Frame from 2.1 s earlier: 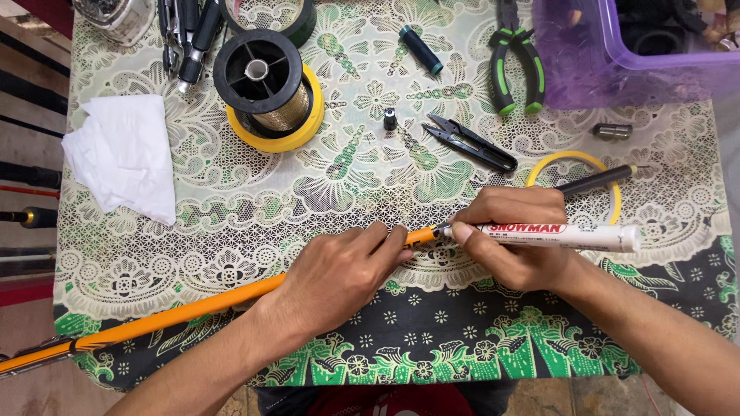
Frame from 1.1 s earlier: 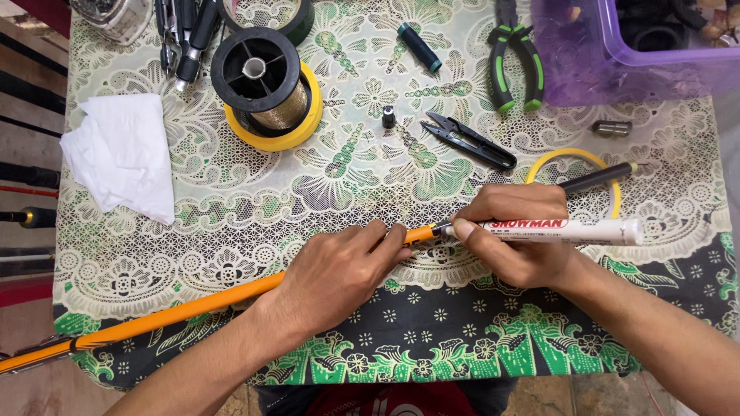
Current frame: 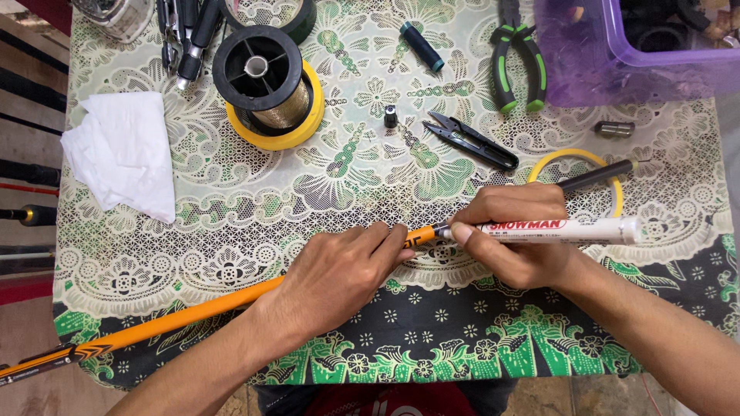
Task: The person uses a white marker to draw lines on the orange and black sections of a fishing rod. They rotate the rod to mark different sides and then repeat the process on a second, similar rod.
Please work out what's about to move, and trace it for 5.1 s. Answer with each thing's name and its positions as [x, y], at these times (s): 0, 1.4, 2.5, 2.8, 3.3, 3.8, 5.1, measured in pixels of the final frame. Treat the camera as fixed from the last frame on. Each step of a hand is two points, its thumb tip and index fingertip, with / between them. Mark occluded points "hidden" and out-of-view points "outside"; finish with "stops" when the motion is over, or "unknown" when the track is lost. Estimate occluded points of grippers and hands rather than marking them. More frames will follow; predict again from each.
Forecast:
left hand: [408, 249]/[403, 230] [408, 251]/[404, 231] [405, 259]/[401, 245] stops

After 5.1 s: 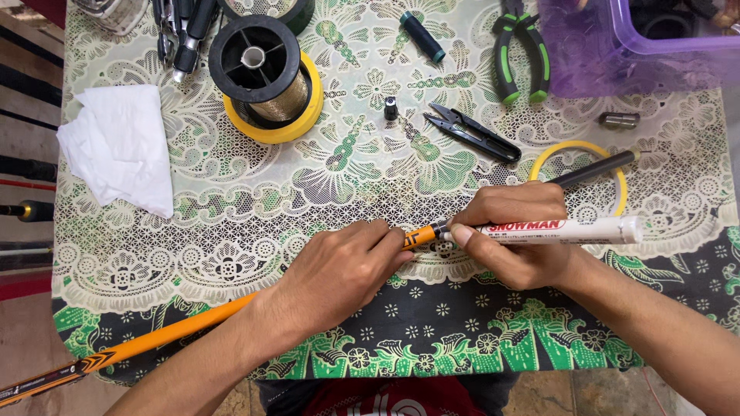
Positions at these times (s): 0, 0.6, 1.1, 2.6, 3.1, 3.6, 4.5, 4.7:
white Snowman marker: [541, 232] [543, 229] [544, 229] [545, 227] [547, 226] [551, 217] [544, 226] [539, 227]

